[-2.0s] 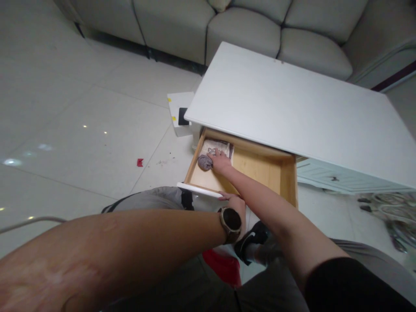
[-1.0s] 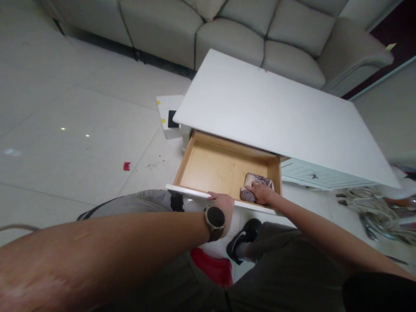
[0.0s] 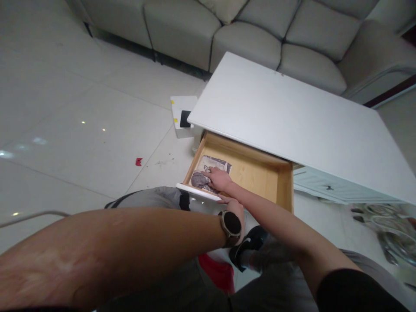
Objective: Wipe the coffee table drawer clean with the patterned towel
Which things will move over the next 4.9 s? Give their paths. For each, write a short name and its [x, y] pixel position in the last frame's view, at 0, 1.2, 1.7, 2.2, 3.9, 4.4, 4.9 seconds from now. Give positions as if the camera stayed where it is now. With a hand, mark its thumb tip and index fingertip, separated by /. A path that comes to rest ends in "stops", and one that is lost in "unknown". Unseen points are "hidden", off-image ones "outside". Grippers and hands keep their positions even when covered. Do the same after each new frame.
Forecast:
patterned beige and purple towel: [210, 173] [267, 176] [262, 192] [223, 178] [264, 193] [244, 184] [210, 174]
right hand: [208, 184]/[202, 174] [268, 186]/[264, 174] [263, 206]/[255, 194] [221, 191]/[216, 181] [266, 208]/[259, 192] [242, 198]/[237, 183] [210, 185]/[204, 173]

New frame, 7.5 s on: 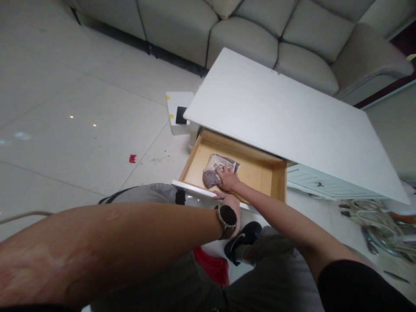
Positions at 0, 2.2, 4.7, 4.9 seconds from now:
patterned beige and purple towel: [220, 171] [263, 181] [271, 182] [272, 183]
left hand: [229, 207]/[230, 199] [274, 172]/[267, 165] [291, 175]/[277, 167] [291, 175]/[279, 170]
right hand: [217, 185]/[216, 170] [288, 175]/[278, 174] [284, 179]/[285, 184] [279, 182]/[279, 186]

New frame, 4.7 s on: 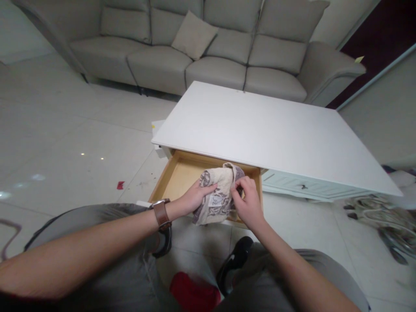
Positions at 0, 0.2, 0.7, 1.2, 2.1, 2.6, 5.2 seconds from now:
patterned beige and purple towel: [218, 192] [217, 194] [214, 203] [200, 180] [202, 177] [236, 183] [201, 164]
left hand: [224, 184]/[225, 177] [224, 184]/[227, 179] [223, 202]/[224, 182] [207, 196]/[209, 175] [219, 183]/[211, 169] [248, 192]/[245, 177] [207, 161]/[202, 154]
right hand: [233, 188]/[234, 193] [228, 191]/[227, 196] [220, 203]/[215, 201] [230, 213]/[229, 206] [256, 210]/[253, 206] stops

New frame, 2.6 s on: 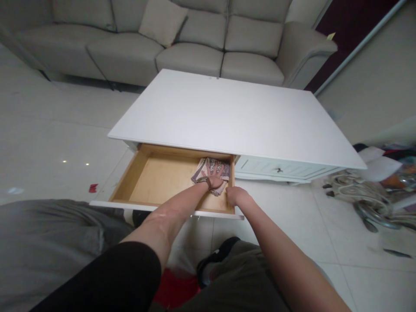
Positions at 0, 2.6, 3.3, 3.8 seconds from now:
patterned beige and purple towel: [213, 174] [172, 157] [223, 171] hidden
left hand: [224, 181]/[222, 167] [177, 153]/[173, 147] [225, 174]/[232, 159] unknown

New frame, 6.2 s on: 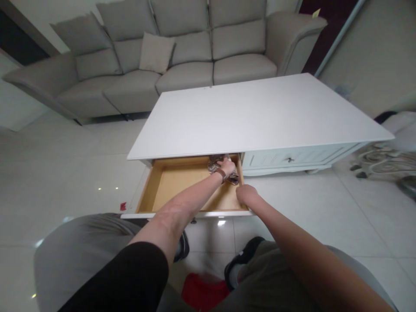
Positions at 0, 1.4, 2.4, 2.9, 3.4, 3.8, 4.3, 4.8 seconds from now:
patterned beige and purple towel: [224, 168] [156, 174] [158, 182] [182, 189] [214, 200] [192, 192] [229, 179] [233, 168]
left hand: [237, 168]/[234, 164] [155, 184]/[161, 174] [157, 187]/[163, 181] unknown
right hand: [241, 196]/[239, 194] [242, 198]/[240, 195] [242, 196]/[241, 195] [242, 196]/[240, 194] [243, 197]/[241, 195] [242, 197]/[239, 194] [240, 191]/[238, 184] [251, 181]/[250, 179]

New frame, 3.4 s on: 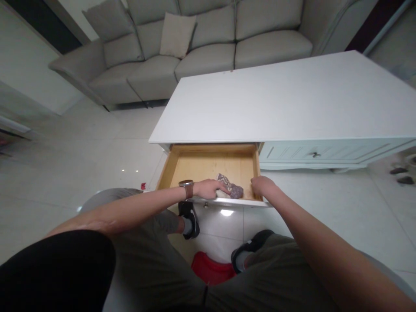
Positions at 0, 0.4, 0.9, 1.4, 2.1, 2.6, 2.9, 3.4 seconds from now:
patterned beige and purple towel: [228, 187] [206, 178] [244, 170] [249, 159] [248, 180] [228, 173] [231, 172] [235, 171]
left hand: [212, 195]/[230, 195] [195, 185]/[204, 186] [243, 176]/[249, 173] [252, 160]/[259, 148] [246, 175]/[260, 177] [219, 170]/[226, 166] [220, 165]/[224, 162] [232, 161]/[241, 161]
right hand: [257, 189]/[255, 186] [256, 188]/[253, 185] [255, 182]/[253, 175] [269, 172]/[267, 171] [266, 160]/[268, 162] [234, 169]/[234, 155] [239, 162]/[243, 150] [225, 184]/[236, 147]

